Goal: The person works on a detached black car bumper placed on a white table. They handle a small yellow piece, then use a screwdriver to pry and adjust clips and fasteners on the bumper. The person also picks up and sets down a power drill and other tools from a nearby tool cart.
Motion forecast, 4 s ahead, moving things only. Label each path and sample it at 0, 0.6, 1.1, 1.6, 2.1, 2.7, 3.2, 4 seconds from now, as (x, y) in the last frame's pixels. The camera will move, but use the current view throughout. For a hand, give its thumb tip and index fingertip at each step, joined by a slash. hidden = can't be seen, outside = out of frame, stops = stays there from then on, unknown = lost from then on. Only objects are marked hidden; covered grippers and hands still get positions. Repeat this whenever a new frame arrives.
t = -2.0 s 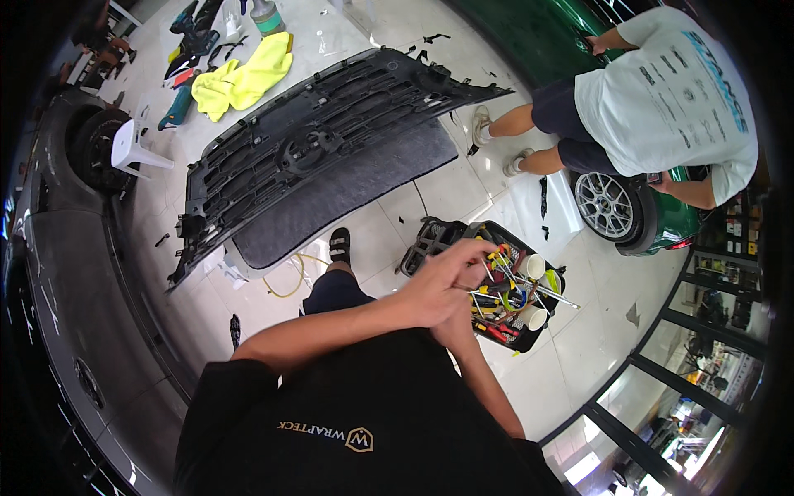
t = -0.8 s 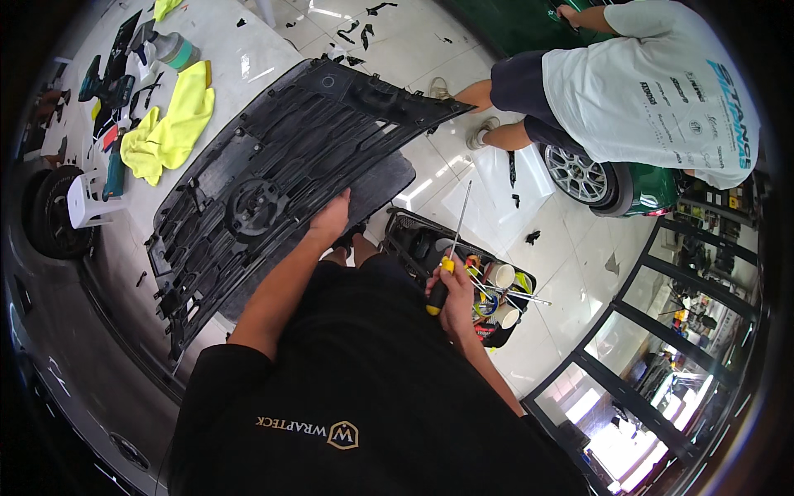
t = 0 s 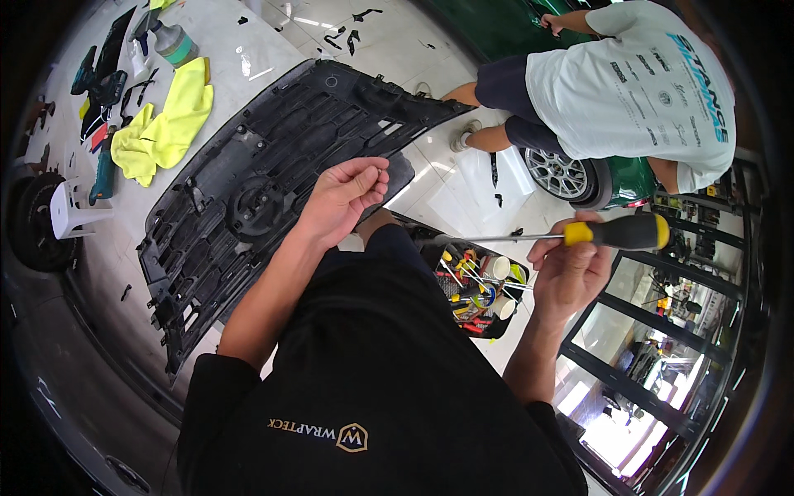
long screwdriver with black and yellow handle: (576, 233) (580, 125) (582, 114) (584, 122) (585, 150) (541, 133) (470, 130) (465, 126)
left hand: (370, 168)/(384, 165) (398, 117)/(410, 115) (414, 97)/(427, 100) (414, 109)/(426, 113) (432, 146)/(438, 145) (445, 106)/(448, 108) (448, 110)/(454, 104) (449, 109)/(452, 103)
right hand: (590, 247)/(578, 213) (601, 132)/(578, 113) (599, 121)/(581, 103) (602, 128)/(583, 113) (594, 155)/(583, 143) (527, 132)/(526, 128) (465, 127)/(461, 115) (460, 127)/(454, 112)

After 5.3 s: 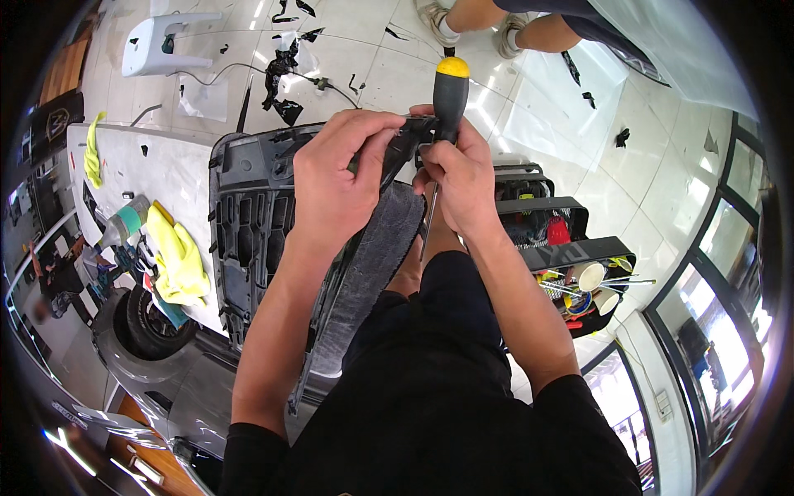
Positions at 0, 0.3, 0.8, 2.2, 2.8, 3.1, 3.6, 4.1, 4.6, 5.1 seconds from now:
long screwdriver with black and yellow handle: (443, 134) (443, 129) (442, 129) (673, 431) (540, 248) (449, 135) (435, 118) (373, 88) (423, 81) (420, 115)
left hand: (382, 131)/(392, 117) (388, 128)/(398, 115) (389, 135)/(400, 118) (412, 89)/(432, 101) (428, 90)/(435, 96) stops

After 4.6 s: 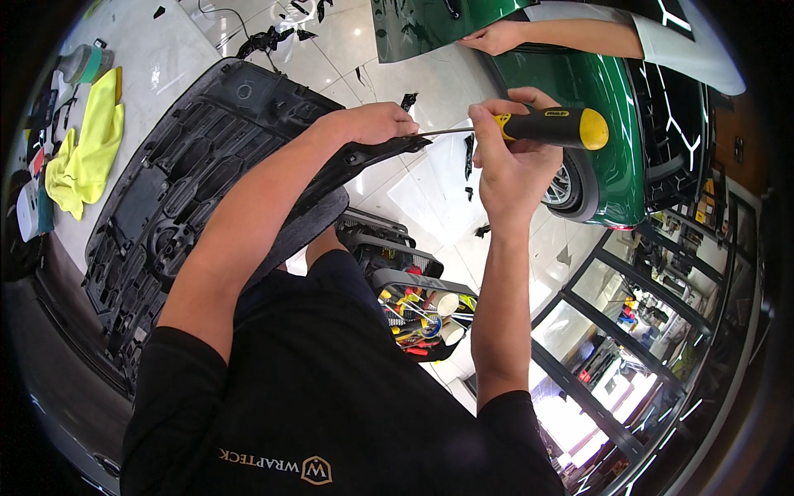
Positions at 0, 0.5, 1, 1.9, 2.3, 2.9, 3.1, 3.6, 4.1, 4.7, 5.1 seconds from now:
long screwdriver with black and yellow handle: (504, 126) (501, 133) (499, 138) (496, 135) (498, 143) (504, 151) (499, 153) (500, 143) (499, 151) (496, 145) (493, 146)
left hand: (417, 129)/(410, 135) (416, 128)/(409, 137) (416, 128)/(410, 137) (415, 128)/(410, 135) (415, 128)/(411, 135) (415, 129)/(410, 135) (415, 131)/(411, 137) (416, 130)/(411, 134) (403, 145)/(418, 136) stops
right hand: (472, 114)/(500, 101) (476, 121)/(502, 96) (478, 129)/(497, 114) (485, 148)/(510, 117) (494, 151)/(517, 120) (485, 149)/(527, 122) (528, 174)/(553, 137) (544, 160)/(562, 129) (536, 178)/(545, 148) (546, 170)/(548, 135) (562, 182)/(535, 151)

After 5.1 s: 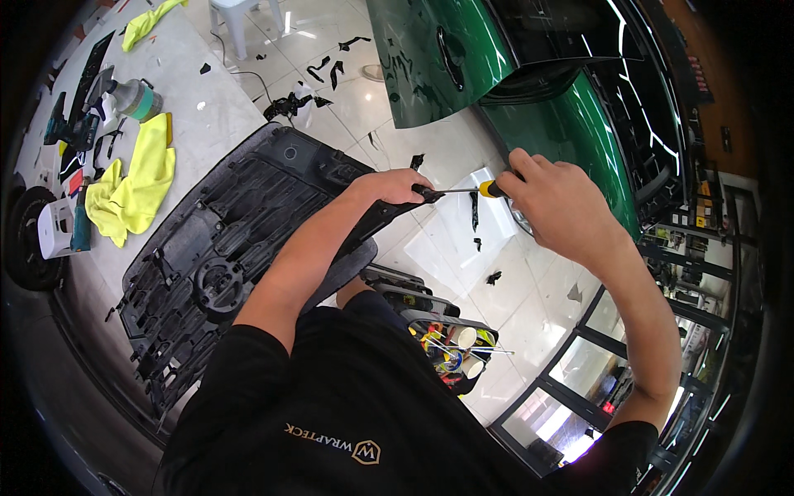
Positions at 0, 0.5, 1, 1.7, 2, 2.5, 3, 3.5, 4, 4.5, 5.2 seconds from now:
long screwdriver with black and yellow handle: (488, 188) (485, 189) (488, 192) (488, 364) (440, 392) (406, 414) (453, 387) (437, 383) (391, 388) (355, 307) (317, 229)
left hand: (419, 202)/(431, 192) (419, 202)/(432, 190) (420, 203)/(432, 191) (410, 226)/(424, 206) (421, 339)/(430, 337) (383, 340)/(383, 335) (292, 275)/(283, 269) (292, 278)/(288, 271) (291, 307)/(290, 304) (293, 309)/(298, 303) (183, 218)/(181, 215)
right hand: (536, 204)/(514, 187) (516, 201)/(517, 188) (521, 206)/(517, 187) (466, 382)/(471, 365) (423, 390)/(429, 387) (395, 414)/(396, 413) (443, 390)/(444, 387) (422, 392)/(422, 388) (376, 396)/(377, 389) (348, 331)/(343, 323) (324, 260)/(320, 252)

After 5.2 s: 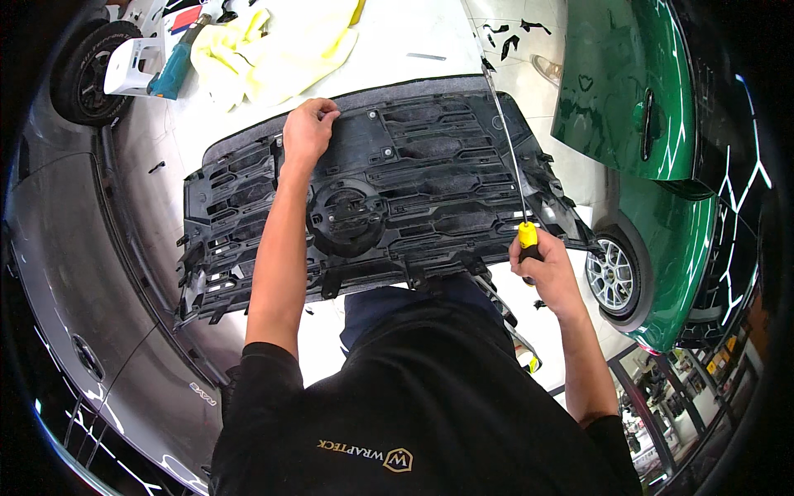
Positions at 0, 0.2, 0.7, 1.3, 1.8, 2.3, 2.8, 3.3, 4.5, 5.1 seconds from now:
long screwdriver with black and yellow handle: (527, 233) (528, 237) (513, 244) (510, 248) (519, 248) (518, 254) (515, 256) (519, 259) (512, 258) (498, 267)
right hand: (519, 267)/(518, 257) (517, 272)/(516, 261) (501, 279)/(500, 266) (496, 279)/(497, 268) (504, 277)/(505, 267) (503, 284)/(504, 273) (501, 288)/(502, 276) (503, 292)/(505, 281) (496, 290)/(497, 279) (482, 299)/(483, 288)

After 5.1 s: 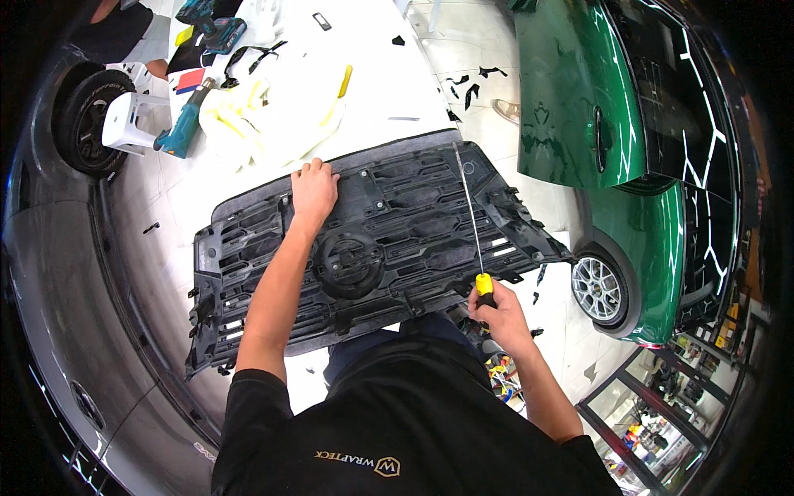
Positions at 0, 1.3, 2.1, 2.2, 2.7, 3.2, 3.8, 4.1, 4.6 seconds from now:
long screwdriver with black and yellow handle: (484, 284) (471, 294) (469, 284) (462, 271) (387, 187) (381, 191) (370, 186) (366, 185) (319, 165)
right hand: (475, 313)/(475, 304) (462, 324)/(462, 314) (468, 312)/(464, 293) (472, 300)/(466, 267) (410, 203)/(407, 181) (404, 203)/(402, 184) (392, 198)/(391, 177) (387, 194)/(386, 174) (338, 167)/(324, 155)

